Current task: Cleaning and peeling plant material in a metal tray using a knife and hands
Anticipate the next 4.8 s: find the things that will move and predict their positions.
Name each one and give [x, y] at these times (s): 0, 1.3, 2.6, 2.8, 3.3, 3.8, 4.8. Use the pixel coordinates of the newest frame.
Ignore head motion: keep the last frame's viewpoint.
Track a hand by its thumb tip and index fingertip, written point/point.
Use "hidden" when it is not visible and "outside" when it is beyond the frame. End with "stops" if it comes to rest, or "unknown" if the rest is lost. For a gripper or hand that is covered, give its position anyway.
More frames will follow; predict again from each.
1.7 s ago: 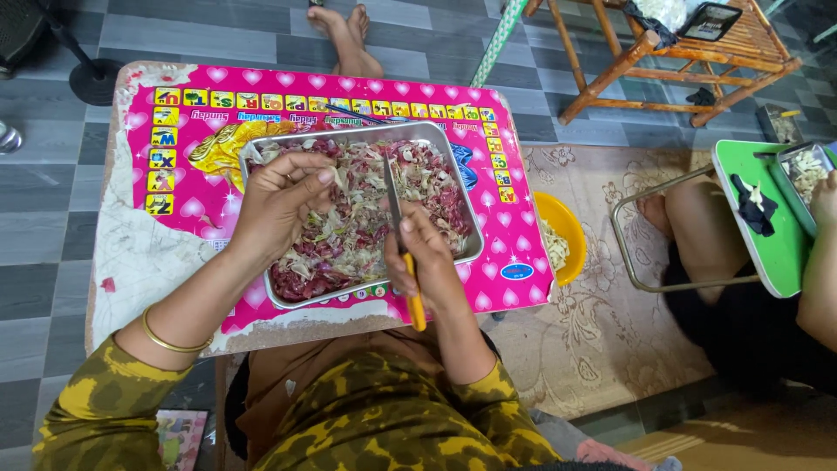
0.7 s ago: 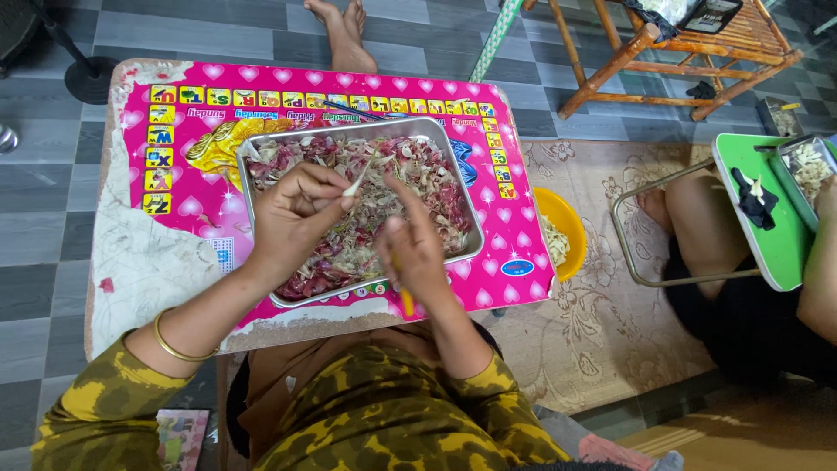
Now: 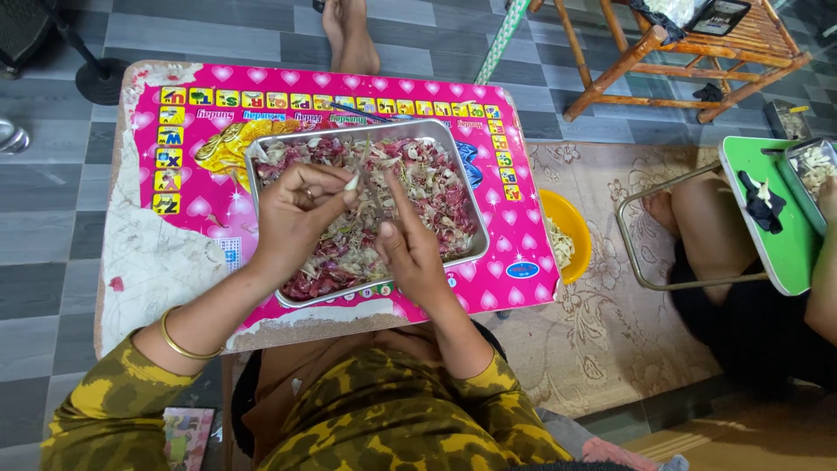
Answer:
knife with yellow handle: [385, 235] [399, 228] [404, 221] [387, 222] [383, 219] [397, 227] [429, 217]
small pale bulb with long thin stem: [352, 183] [360, 186] [355, 185] [356, 200] [355, 202] [349, 191] [356, 193]
left hand: [349, 197]/[339, 185] [354, 202]/[358, 180] [352, 198]/[356, 179] [359, 208]/[364, 190] [364, 213]/[364, 196] [353, 200]/[361, 179] [359, 202]/[363, 187]
right hand: [389, 228]/[391, 181] [401, 228]/[399, 180] [403, 228]/[406, 179] [387, 233]/[386, 184] [379, 228]/[369, 182] [395, 238]/[396, 185] [415, 210]/[408, 178]

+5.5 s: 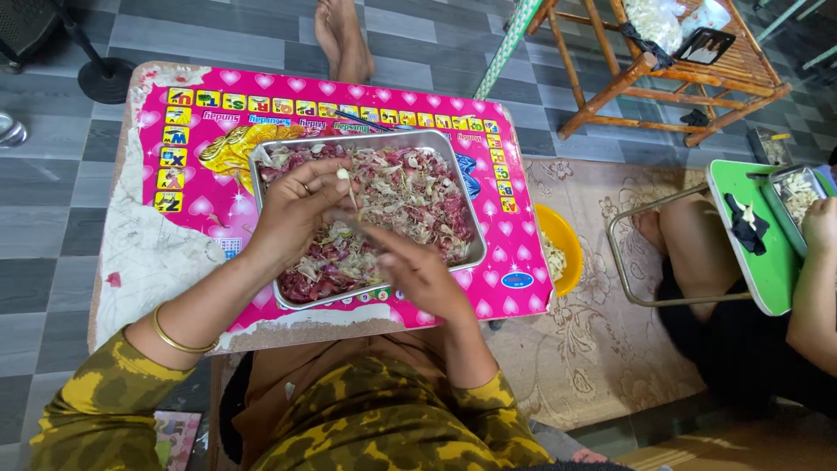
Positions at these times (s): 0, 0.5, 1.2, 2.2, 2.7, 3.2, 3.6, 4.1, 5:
knife with yellow handle: [382, 249] [399, 238] [407, 245] [433, 229] [399, 239] [442, 221] [405, 238] [410, 240] [402, 232]
small pale bulb with long thin stem: [344, 177] [371, 225] [383, 201] [390, 208] [389, 209] [387, 203] [388, 201] [385, 211] [376, 203]
left hand: [345, 185]/[349, 164] [370, 235]/[383, 205] [367, 239]/[384, 214] [364, 239]/[383, 215] [368, 237]/[384, 218] [361, 233]/[379, 207] [365, 234]/[381, 207] [368, 241]/[381, 210] [362, 220]/[377, 202]
right hand: [380, 261]/[360, 225] [401, 246]/[386, 208] [409, 250]/[390, 212] [431, 221]/[427, 186] [400, 252]/[400, 212] [438, 208]/[443, 172] [405, 245]/[406, 199] [410, 245]/[407, 203] [408, 231]/[395, 200]

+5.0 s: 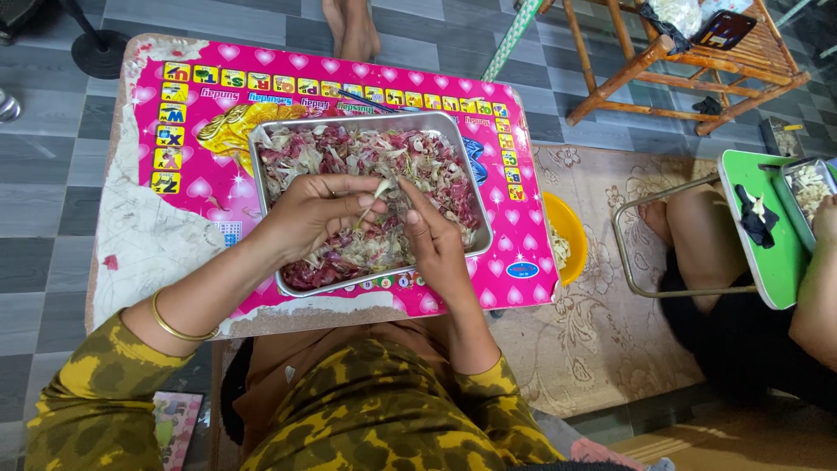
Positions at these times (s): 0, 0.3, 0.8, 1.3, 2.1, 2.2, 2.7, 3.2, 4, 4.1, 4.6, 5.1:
knife with yellow handle: [408, 220] [445, 211] [439, 218] [412, 230] [413, 223] [438, 220] [429, 229] [430, 223] [404, 235] [403, 235] [412, 230] [412, 232]
small pale bulb with long thin stem: [382, 188] [380, 190] [389, 207] [385, 215] [386, 213] [390, 224] [386, 209] [382, 207] [374, 215] [372, 216] [383, 205] [373, 193]
left hand: [367, 206]/[382, 188] [365, 206]/[384, 187] [371, 221]/[391, 207] [368, 223]/[391, 208] [364, 224]/[393, 208] [368, 233]/[397, 219] [377, 218]/[392, 208] [372, 209]/[385, 204] [374, 214]/[385, 200] [376, 212]/[387, 198] [376, 212]/[389, 199] [363, 205]/[373, 185]
right hand: [415, 218]/[402, 185] [442, 203]/[429, 200] [436, 214]/[426, 183] [417, 235]/[402, 200] [419, 228]/[399, 200] [438, 207]/[423, 172] [426, 235]/[426, 189] [430, 223]/[415, 187] [398, 238]/[382, 205] [401, 238]/[387, 209] [415, 232]/[398, 205] [410, 235]/[411, 190]

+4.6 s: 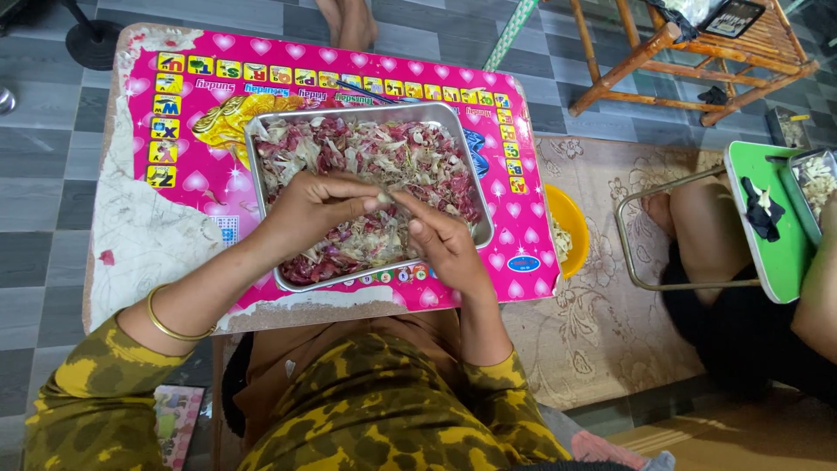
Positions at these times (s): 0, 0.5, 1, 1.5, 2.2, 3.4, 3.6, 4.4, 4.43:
knife with yellow handle: [412, 222] [412, 225] [415, 224] [399, 224] [414, 222] [409, 229] [440, 207] [392, 228] [392, 228]
small pale bulb with long thin stem: [382, 198] [372, 185] [376, 192] [370, 201] [376, 190] [380, 197] [376, 193] [366, 204] [366, 204]
left hand: [375, 205]/[387, 192] [361, 197]/[372, 177] [368, 202]/[379, 182] [370, 202]/[381, 184] [371, 202]/[379, 182] [375, 208]/[377, 192] [371, 204]/[375, 186] [371, 200]/[368, 203] [370, 201]/[367, 203]
right hand: [415, 225]/[398, 197] [410, 228]/[410, 182] [415, 228]/[411, 183] [400, 232]/[387, 193] [424, 204]/[402, 171] [416, 210]/[389, 186] [448, 195]/[420, 202] [389, 232]/[377, 194] [390, 234]/[378, 195]

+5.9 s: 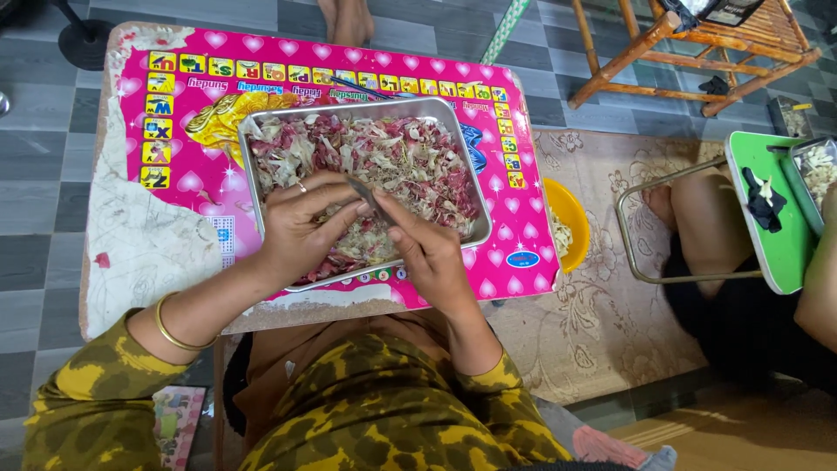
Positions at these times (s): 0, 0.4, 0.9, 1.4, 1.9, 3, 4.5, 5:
knife with yellow handle: [390, 222] [402, 232] [436, 205] [414, 231] [397, 231] [401, 227] [436, 305] [435, 305]
small pale bulb with long thin stem: [364, 201] [371, 198] [360, 187] [322, 153] [360, 188] [362, 194] [394, 283] [391, 284]
left hand: [362, 202]/[368, 188] [360, 203]/[382, 190] [362, 198]/[382, 186] [331, 162]/[337, 140] [359, 191]/[367, 171] [368, 203]/[352, 168] [383, 292]/[385, 291] [378, 291]/[384, 288]
right hand: [396, 234]/[382, 204] [394, 238]/[383, 194] [433, 189]/[419, 152] [414, 205]/[405, 170] [390, 216]/[382, 167] [404, 222]/[399, 182] [430, 316]/[418, 285] [416, 323]/[412, 286]

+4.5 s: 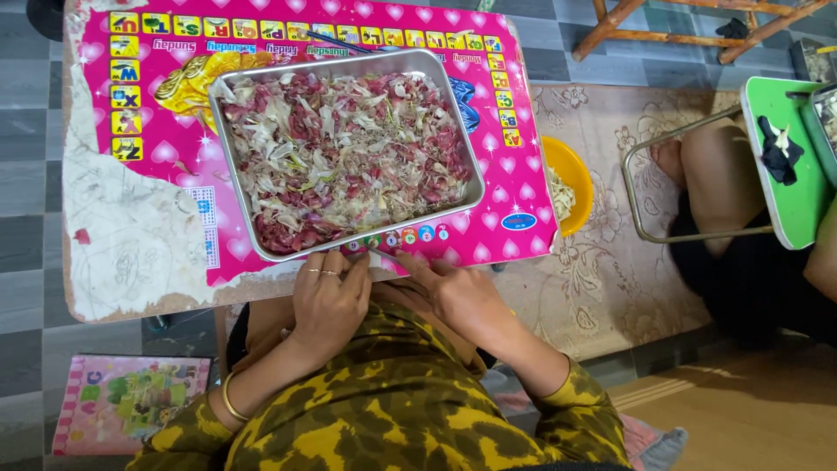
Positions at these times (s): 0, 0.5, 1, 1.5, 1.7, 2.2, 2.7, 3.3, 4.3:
knife with yellow handle: [418, 275] [417, 275] [441, 253] [574, 210] [608, 187] [509, 207] [526, 196] [519, 192] [420, 229]
small pale bulb with long thin stem: [373, 254] [370, 255] [377, 245] [558, 173] hidden hidden hidden hidden hidden
left hand: [361, 263]/[363, 262] [356, 262]/[363, 259] [358, 258]/[361, 241] [380, 248]/[371, 239] [359, 240]/[348, 235] [395, 265]/[417, 245] [386, 264]/[381, 257] [350, 167]/[365, 183] [348, 163]/[355, 151]
right hand: [412, 286]/[399, 255] [399, 293]/[392, 256] [404, 262]/[397, 239] [559, 193]/[568, 176] [592, 183]/[611, 168] [479, 201]/[474, 197] [504, 186]/[500, 174] [503, 186]/[502, 168] [407, 242]/[404, 230]

